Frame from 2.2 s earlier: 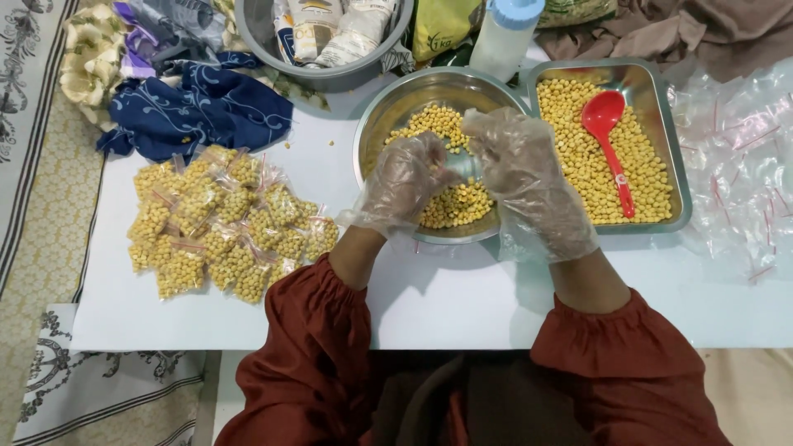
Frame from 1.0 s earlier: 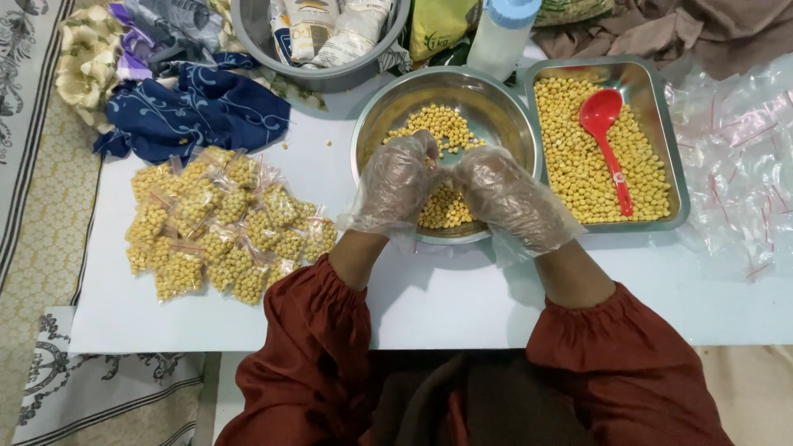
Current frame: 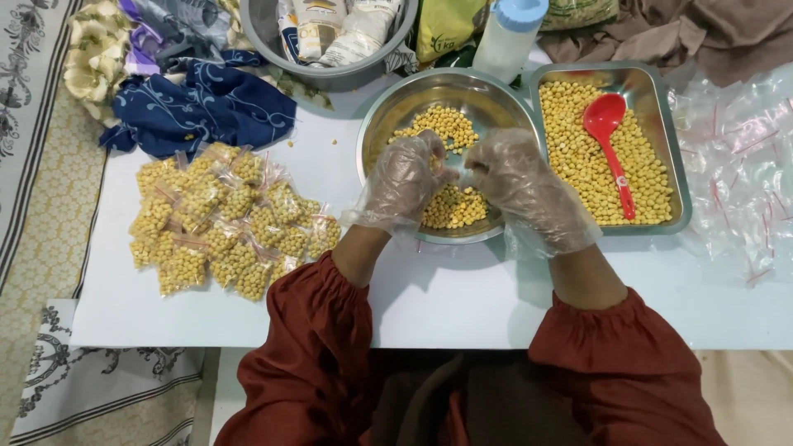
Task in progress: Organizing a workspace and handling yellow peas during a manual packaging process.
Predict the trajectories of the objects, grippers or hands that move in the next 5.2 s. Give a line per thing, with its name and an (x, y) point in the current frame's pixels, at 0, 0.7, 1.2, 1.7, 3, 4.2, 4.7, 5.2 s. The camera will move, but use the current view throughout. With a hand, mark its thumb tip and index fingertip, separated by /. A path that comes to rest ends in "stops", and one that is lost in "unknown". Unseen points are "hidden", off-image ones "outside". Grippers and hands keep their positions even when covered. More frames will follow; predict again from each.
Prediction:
small zip bag of yellow peas: (437, 162) (448, 156) (451, 158) (454, 159) (454, 156) (457, 142) (452, 150) (452, 152)
left hand: (453, 172)/(441, 156) (474, 173)/(460, 146) (466, 171)/(467, 135) (451, 144)/(454, 147) (463, 172)/(461, 146) (459, 150)/(446, 134) (449, 136)/(448, 141) (470, 160)/(460, 155)
right hand: (465, 157)/(462, 155) (467, 142)/(461, 141) (477, 146)/(460, 147) (464, 147)/(458, 145) (473, 134)/(470, 114) (477, 128)/(478, 107) (462, 145)/(459, 121) (469, 137)/(469, 114)

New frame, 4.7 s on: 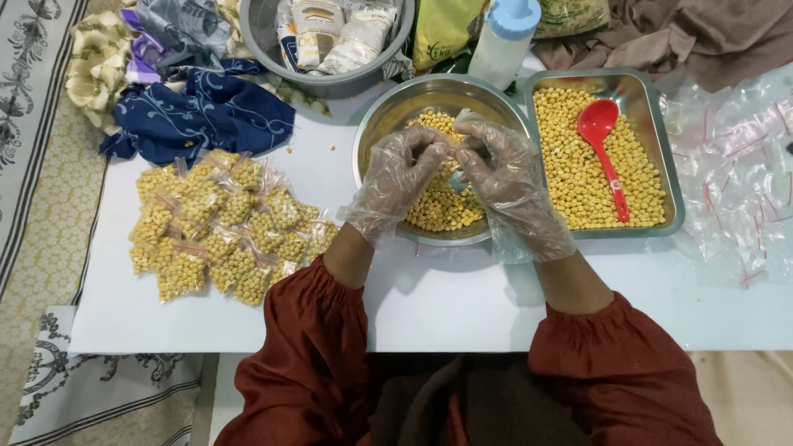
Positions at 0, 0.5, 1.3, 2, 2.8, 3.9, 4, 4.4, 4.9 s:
small zip bag of yellow peas: (449, 155) (449, 157) (453, 148) (449, 150) (229, 163) (200, 193) (200, 193) hidden hidden
left hand: (445, 141)/(445, 146) (466, 165)/(457, 160) (452, 159)/(449, 141) (439, 150)/(439, 138) (201, 175)/(192, 152) (171, 256)/(151, 243) (221, 235)/(205, 218) (495, 190)/(496, 179) (705, 182)/(709, 178)
right hand: (458, 150)/(455, 126) (465, 142)/(465, 120) (476, 130)/(470, 128) (466, 144)/(458, 140) (225, 154)/(248, 179) (284, 174)/(279, 166) (349, 166)/(345, 160) (602, 201)/(606, 189) (783, 226)/(782, 224)

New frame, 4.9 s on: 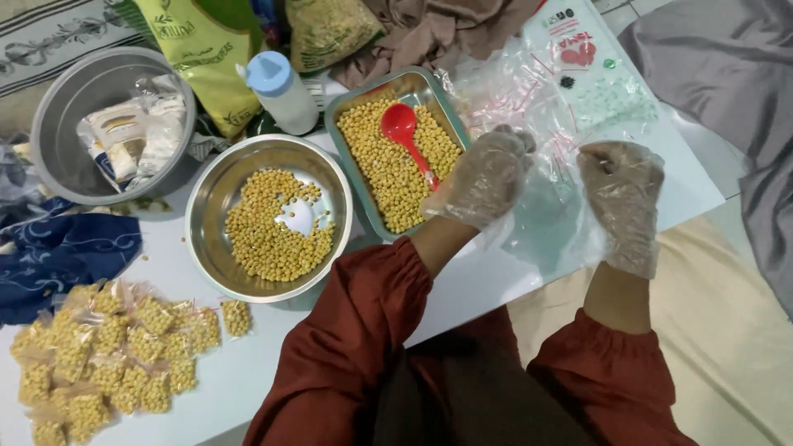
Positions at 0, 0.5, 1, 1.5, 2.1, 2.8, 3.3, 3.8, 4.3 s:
small clear zip bag: hidden (549, 164) (448, 191) (257, 219) (252, 226) (255, 234) (247, 234) (257, 231) (255, 232)
left hand: (507, 141)/(507, 136) (579, 169)/(590, 157) (448, 202)/(445, 178) (254, 221)/(255, 219) (250, 220)/(251, 221) (257, 226)/(253, 232) (257, 228)/(252, 237) (262, 230)/(258, 234) (250, 229)/(249, 235)
right hand: (587, 152)/(586, 151) (562, 173)/(563, 174) (460, 184)/(465, 171) (258, 210)/(248, 196) (245, 224)/(248, 215) (247, 223)/(247, 227) (237, 233)/(238, 232) (252, 234)/(262, 233) (255, 218)/(254, 213)

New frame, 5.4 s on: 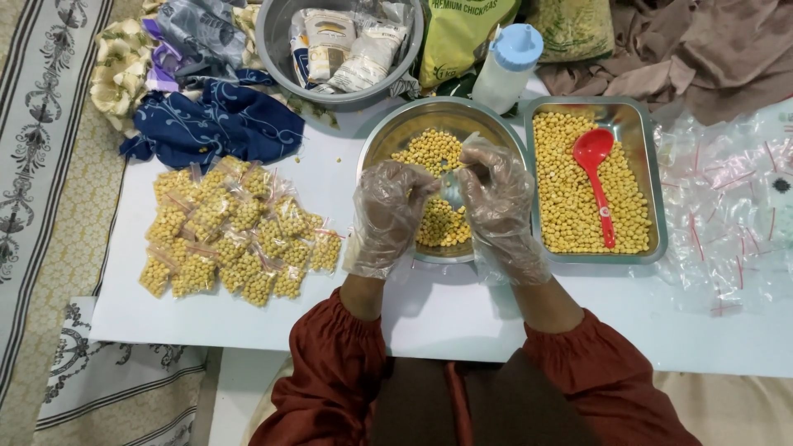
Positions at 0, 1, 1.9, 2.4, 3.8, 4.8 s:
small clear zip bag: (449, 186) (438, 182) (448, 187) (447, 187) (444, 191) (436, 196)
left hand: (441, 183)/(435, 187) (435, 180)/(426, 189) (437, 173)/(439, 173) (439, 175)/(439, 176) (458, 204)/(441, 177) (446, 199)/(447, 167)
right hand: (462, 167)/(466, 148) (450, 180)/(435, 170) (456, 170)/(459, 167) (452, 173)/(456, 171) (440, 188)/(441, 179) (433, 194)/(434, 184)

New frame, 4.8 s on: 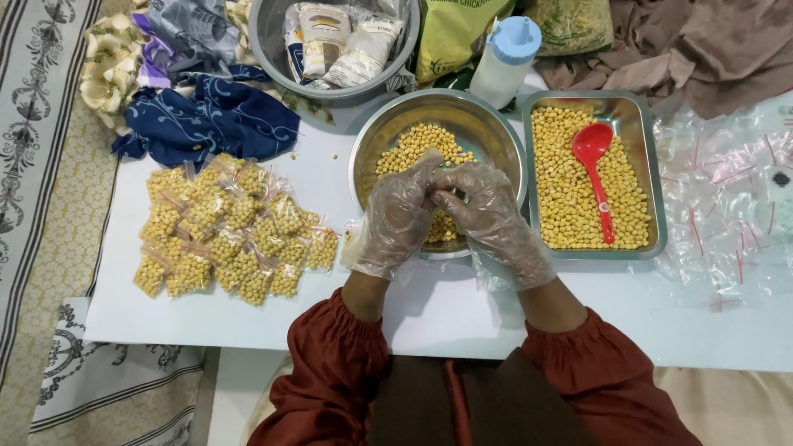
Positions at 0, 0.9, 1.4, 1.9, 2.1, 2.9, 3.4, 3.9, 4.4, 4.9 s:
small clear zip bag: (432, 192) (435, 189) (437, 187) (434, 189) (430, 187) (433, 184) (434, 179) (429, 177) (444, 168) (434, 173)
left hand: (442, 194)/(444, 163) (446, 190)/(446, 176) (449, 189)/(438, 162) (447, 199)/(435, 174) (445, 186)/(436, 166) (440, 173)/(429, 146) (444, 184)/(433, 164) (414, 170)/(432, 155) (435, 162)/(440, 153) (427, 157)/(433, 165)
right hand: (429, 190)/(430, 180) (433, 187)/(435, 182) (439, 183)/(438, 171) (440, 185)/(429, 169) (442, 179)/(428, 166) (446, 179)/(447, 174) (455, 169)/(446, 159) (456, 185)/(453, 184) (470, 149)/(460, 131) (492, 177)/(472, 164)

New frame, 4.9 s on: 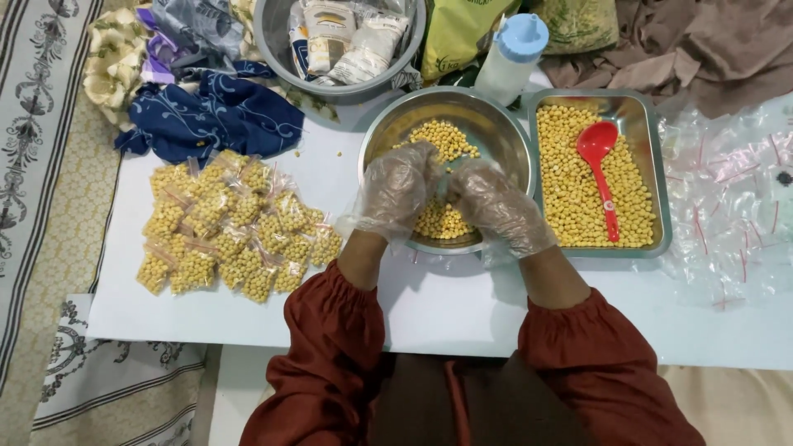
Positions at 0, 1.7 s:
left hand: (429, 155)/(436, 163) (393, 159)/(406, 154)
right hand: (494, 176)/(474, 163) (513, 171)/(492, 161)

